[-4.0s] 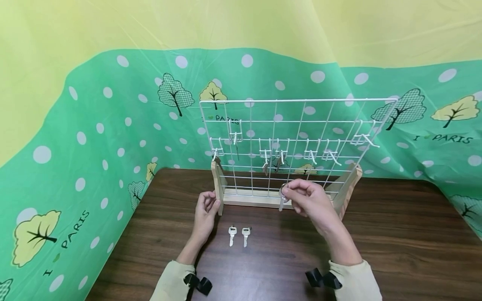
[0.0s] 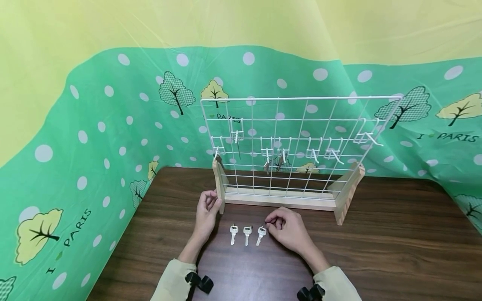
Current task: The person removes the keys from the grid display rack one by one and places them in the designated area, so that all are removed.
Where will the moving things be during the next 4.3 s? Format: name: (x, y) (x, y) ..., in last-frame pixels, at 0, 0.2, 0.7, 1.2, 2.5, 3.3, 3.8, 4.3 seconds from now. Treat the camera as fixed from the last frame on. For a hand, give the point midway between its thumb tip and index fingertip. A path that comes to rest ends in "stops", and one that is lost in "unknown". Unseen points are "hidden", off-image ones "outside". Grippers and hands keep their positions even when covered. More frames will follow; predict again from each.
silver key with ring: (279, 162) (279, 162) (279, 162) (279, 162) (279, 162) (280, 164) (283, 167) (285, 173)
right hand: (274, 225) (270, 231) (266, 237) (266, 235) (287, 183) (288, 165) (289, 168) (289, 169)

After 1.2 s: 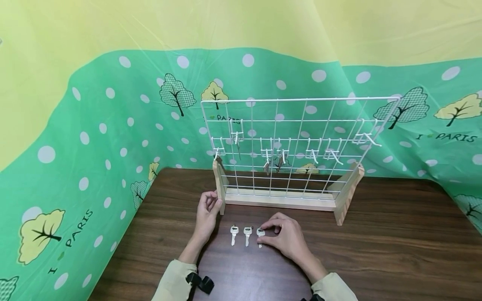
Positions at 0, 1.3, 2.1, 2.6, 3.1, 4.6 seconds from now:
silver key with ring: (279, 164) (279, 164) (280, 165) (283, 167) (285, 173) (287, 190)
right hand: (266, 236) (287, 183) (287, 165) (289, 169) (289, 169) (287, 176)

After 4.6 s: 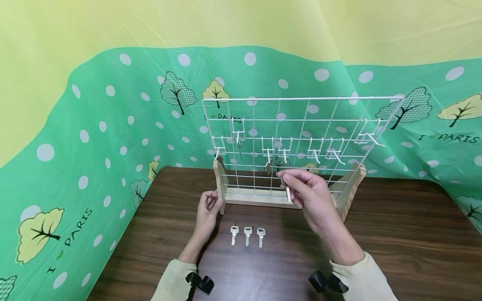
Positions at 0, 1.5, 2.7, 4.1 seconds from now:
silver key with ring: (288, 190) (279, 224) (278, 237) (275, 236)
right hand: (289, 176) (288, 218) (284, 229) (281, 237)

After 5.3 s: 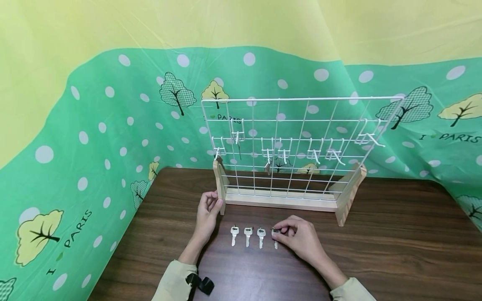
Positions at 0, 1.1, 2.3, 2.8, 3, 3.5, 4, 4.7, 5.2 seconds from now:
silver key with ring: (269, 168) (269, 168) (269, 168) (269, 168) (269, 168) (267, 173) (269, 181) (273, 190) (283, 199)
right hand: (281, 235) (280, 223) (281, 181) (277, 170) (275, 168) (272, 174) (273, 175) (278, 185) (290, 194)

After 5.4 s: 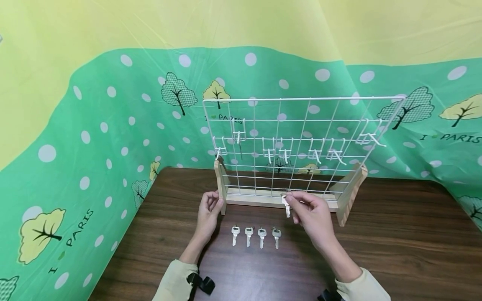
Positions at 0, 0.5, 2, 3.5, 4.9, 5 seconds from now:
silver key with ring: (287, 205) (293, 219) (293, 238) stops
right hand: (294, 198) (301, 212) (300, 231) (298, 235) (304, 227) (304, 227)

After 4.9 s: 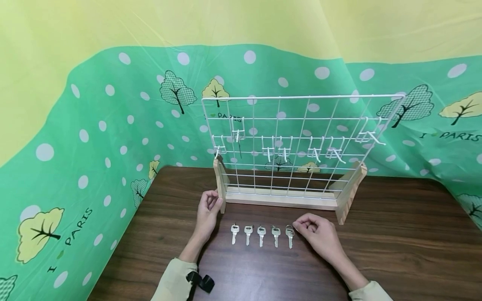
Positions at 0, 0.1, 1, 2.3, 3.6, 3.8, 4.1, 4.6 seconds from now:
silver key with ring: (239, 144) (239, 144) (239, 144) (239, 144) (239, 144) (236, 147) (234, 149) (231, 152)
right hand: (303, 226) (304, 225) (294, 214) (254, 174) (242, 152) stops

